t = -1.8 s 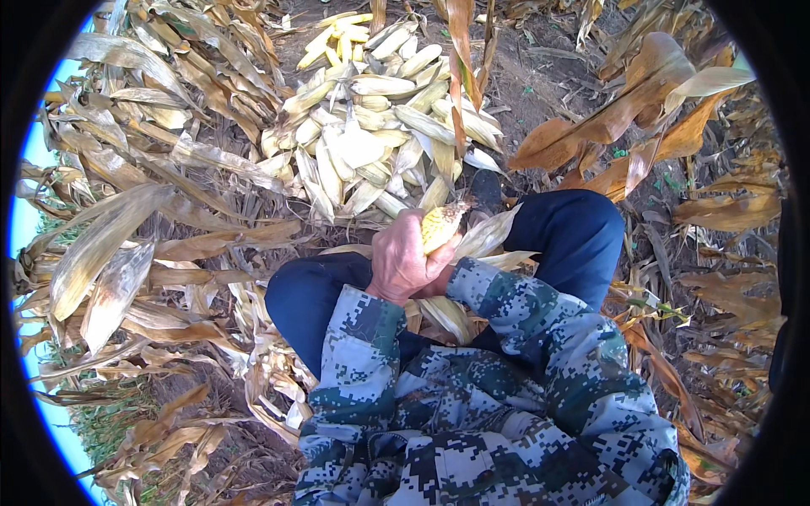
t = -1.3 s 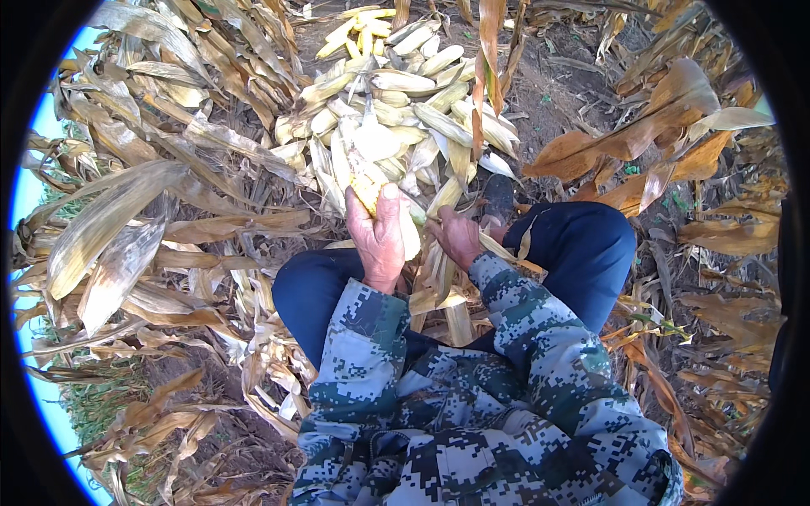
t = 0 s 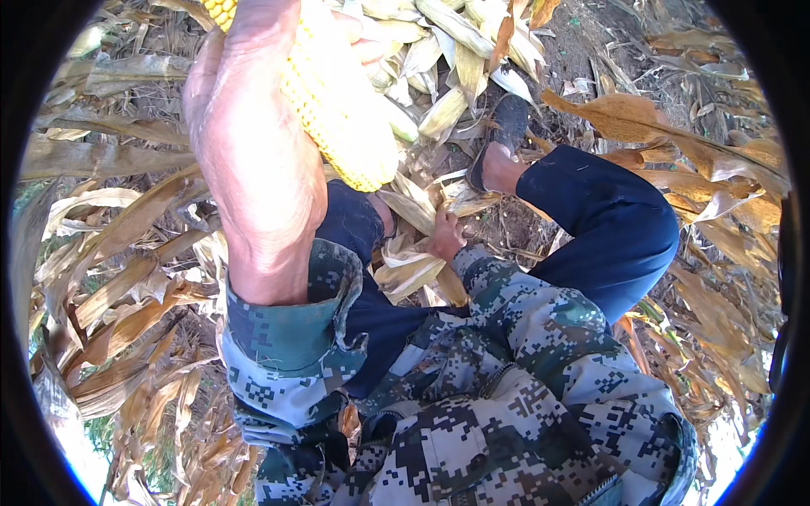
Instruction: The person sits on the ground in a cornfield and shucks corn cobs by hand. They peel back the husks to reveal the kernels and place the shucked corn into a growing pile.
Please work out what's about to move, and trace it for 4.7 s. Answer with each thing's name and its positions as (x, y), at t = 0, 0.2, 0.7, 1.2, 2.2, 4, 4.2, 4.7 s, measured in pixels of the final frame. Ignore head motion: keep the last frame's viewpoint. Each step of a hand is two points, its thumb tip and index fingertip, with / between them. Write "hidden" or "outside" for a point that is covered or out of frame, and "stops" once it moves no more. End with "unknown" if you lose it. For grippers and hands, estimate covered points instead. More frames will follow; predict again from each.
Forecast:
yellow corn cob: (316, 82) (333, 68) (347, 71) (349, 44) (444, 137) hidden hidden hidden
pale corn husk bundle: (415, 247) (414, 253) (398, 246) hidden hidden hidden hidden hidden
ear of corn: (443, 114) (443, 114) (443, 114) (443, 114) hidden (442, 113) (446, 116) (418, 89)
left hand: outside outside outside outside (434, 36)/(434, 42) (440, 197)/(442, 180) (434, 193)/(442, 170) (376, 135)/(384, 90)
right hand: (422, 246)/(443, 207) (420, 251)/(437, 226) (355, 288)/(355, 278) (375, 287)/(372, 275) (450, 189)/(423, 176) (435, 118)/(450, 122) (437, 118)/(454, 119) (424, 100)/(410, 103)

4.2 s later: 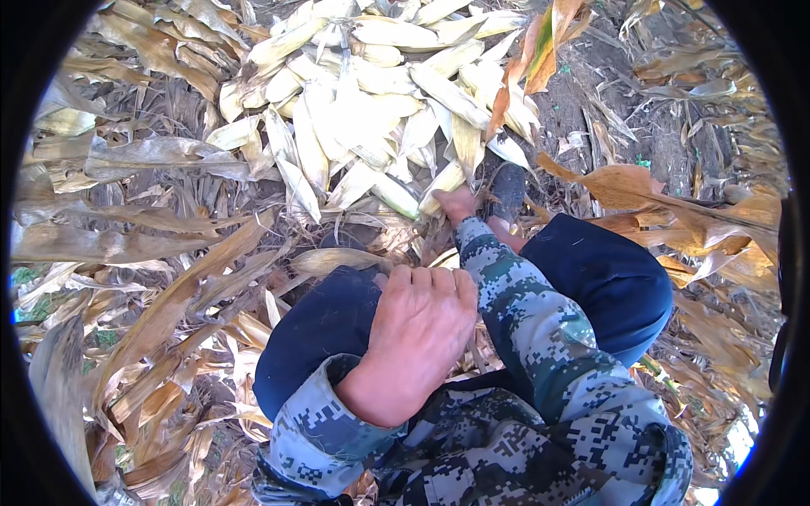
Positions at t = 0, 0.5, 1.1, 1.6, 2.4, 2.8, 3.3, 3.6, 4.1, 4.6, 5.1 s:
ear of corn: (442, 187) (418, 187) (497, 247) (517, 310) (493, 254) (467, 278) (378, 261) (341, 272) (378, 214) (483, 258) (484, 271)
pale corn husk bundle: hidden hidden hidden hidden hidden hidden (420, 313) (417, 327) (456, 346) (467, 366) (466, 375)
left hand: (440, 306)/(446, 283) (382, 252)/(385, 206) (423, 248)/(413, 187) (484, 305)/(477, 229) (499, 202)/(468, 148) (456, 149)/(466, 156) (295, 90)/(342, 109) (249, 95)/(310, 100) (307, 104)/(373, 111) (425, 164)/(458, 166) (439, 180)/(440, 185)
right hand: (434, 190)/(450, 188) (422, 192)/(408, 192) (528, 206)/(480, 205) (544, 210)/(540, 182) (535, 174)/(536, 165) (505, 212)/(515, 198) (448, 353)/(446, 345) (454, 384)/(448, 379) (557, 388)/(512, 351) (447, 249)/(444, 195) (460, 252)/(438, 226)

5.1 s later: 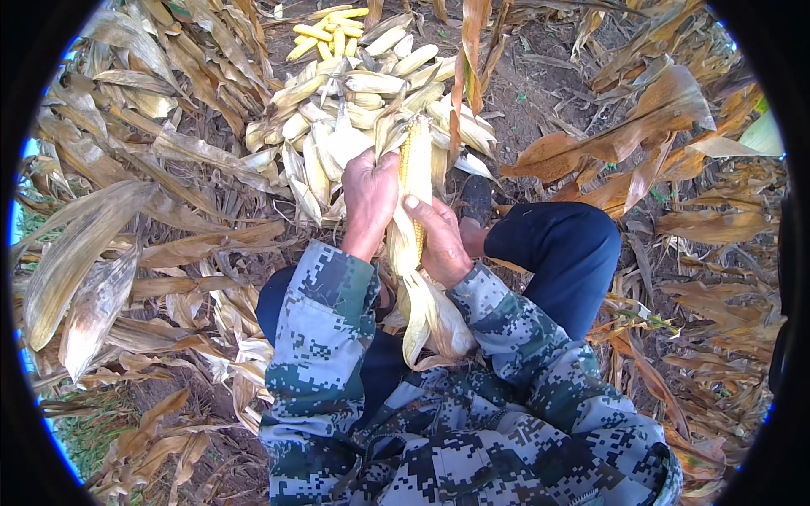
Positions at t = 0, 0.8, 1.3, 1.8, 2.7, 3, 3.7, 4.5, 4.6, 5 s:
ear of corn: (415, 187) (437, 175) (451, 167) (445, 167) (439, 169) (416, 176) (435, 162) (380, 192) (379, 202) (385, 210)
long corn husk strip: hidden (393, 139) (424, 133) (427, 140) (436, 149) (407, 151) (194, 273) hidden hidden hidden
pale corn husk bundle: (433, 316) (438, 310) (439, 297) (432, 296) (438, 280) (429, 283) (431, 272) (421, 309) (430, 313) (426, 314)
left hand: (391, 151)/(396, 160) (407, 161)/(405, 163) (423, 181)/(409, 188) (415, 189)/(403, 189) (429, 179)/(441, 180) (399, 171)/(409, 177) (216, 321)/(228, 319) (363, 253)/(333, 230) (394, 234)/(373, 210) (378, 228)/(391, 221)
right hand: (410, 198)/(397, 189) (423, 187)/(422, 173) (437, 172)/(437, 159) (429, 167)/(435, 156) (443, 151)/(434, 153) (416, 153)/(406, 155) (433, 148)/(426, 143) (397, 182)/(378, 176) (396, 194)/(374, 189) (397, 201)/(388, 201)

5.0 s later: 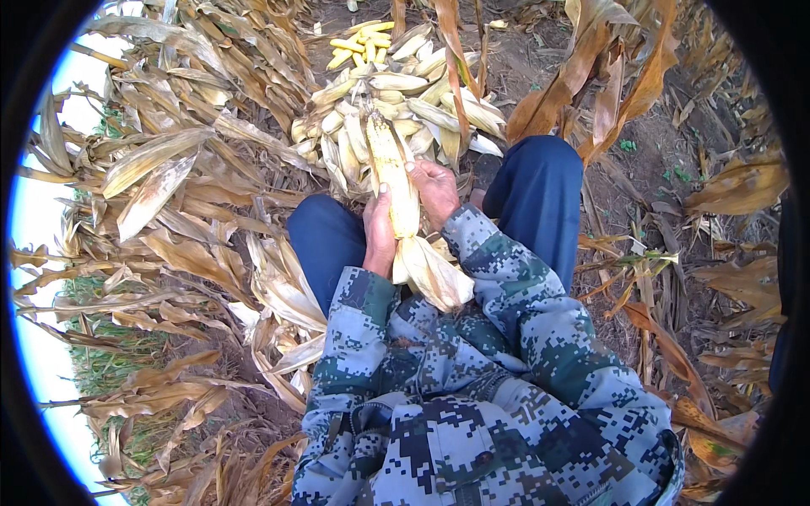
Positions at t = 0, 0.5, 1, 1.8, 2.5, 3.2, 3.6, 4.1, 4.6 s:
ear of corn: (394, 175) (417, 179) (390, 185) (375, 171) (385, 192) (386, 193) (384, 196) (421, 205) (430, 200)
pale corn husk bundle: (432, 272) (444, 272) (436, 267) (439, 282) (426, 292) (452, 245) (488, 189) (208, 315) (289, 342)
left hand: (385, 187)/(400, 185) (425, 184)/(429, 188) (391, 180)/(406, 187) (380, 180)/(392, 177) (374, 185)/(401, 188) (392, 194)/(405, 187) (400, 202)/(401, 197) (437, 214)/(436, 210) (437, 203)/(449, 207)
right hand: (405, 167)/(398, 169) (431, 172)/(431, 174) (435, 190)/(424, 174) (401, 231)/(402, 220) (412, 252)/(415, 238) (434, 217)/(431, 200) (508, 143)/(507, 138) (255, 317)/(255, 289) (427, 152)/(433, 149)

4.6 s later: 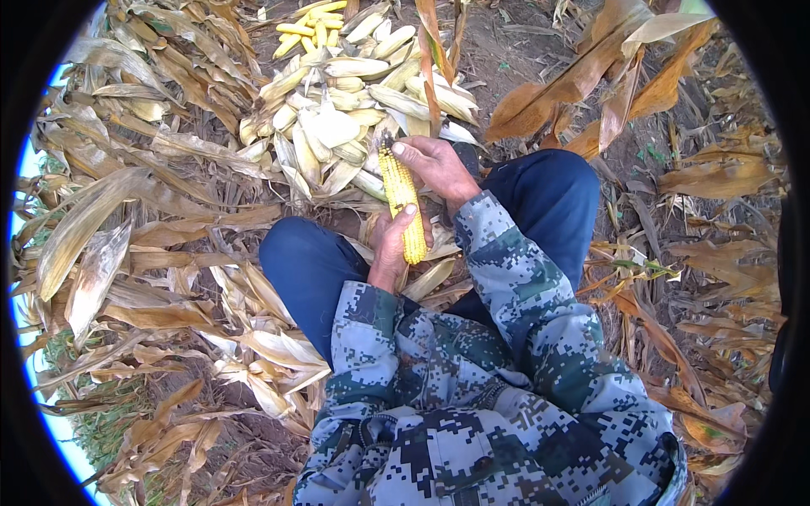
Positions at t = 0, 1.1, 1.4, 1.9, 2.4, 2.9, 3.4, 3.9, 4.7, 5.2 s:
ear of corn: (402, 202) (411, 190) (409, 190) (399, 187) (403, 188) (378, 188) (370, 207) (376, 211) (384, 208) (423, 221)
left hand: (411, 205)/(422, 206) (425, 215)/(405, 212) (424, 215)/(403, 213) (416, 212)/(395, 211) (417, 213)/(391, 208) (399, 204)/(392, 206) (354, 203)/(369, 197) (342, 201)/(356, 195) (360, 200)/(373, 209) (418, 265)/(419, 259)
right hand: (397, 151)/(400, 144) (422, 142)/(422, 147) (427, 141)/(426, 145) (422, 145)/(419, 151) (420, 150)/(421, 154) (417, 190)/(416, 184) (377, 215)/(374, 207) (389, 213)/(382, 226) (404, 202)/(386, 225) (418, 209)/(415, 220)

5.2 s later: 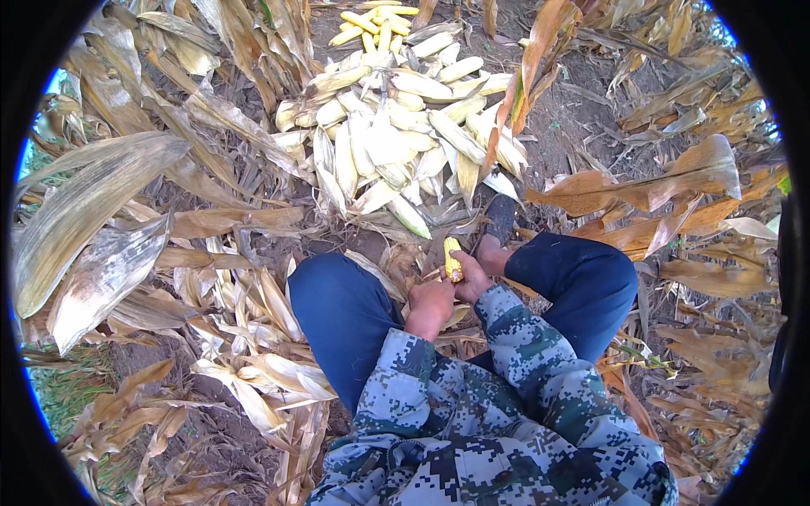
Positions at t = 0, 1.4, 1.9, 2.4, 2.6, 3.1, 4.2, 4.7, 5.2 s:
ear of corn: (457, 137) (455, 137) (456, 195) (451, 234) (459, 261) (477, 255) (459, 286) (390, 261) (381, 246)
left hand: (444, 305)/(443, 298) (468, 313)/(472, 293) (468, 309)/(466, 294) (436, 261)/(417, 222) (440, 261)/(435, 226) (466, 281)/(460, 261) (431, 244)/(450, 243) (350, 234)/(374, 224) (330, 228)/(350, 209)
right hand: (451, 247)/(444, 256) (471, 170)/(482, 158) (452, 218)/(453, 224) (462, 253)/(464, 249) (470, 275)/(467, 277) (485, 243)/(482, 234) (469, 250)/(469, 246) (434, 340)/(427, 332) (448, 330)/(446, 322)

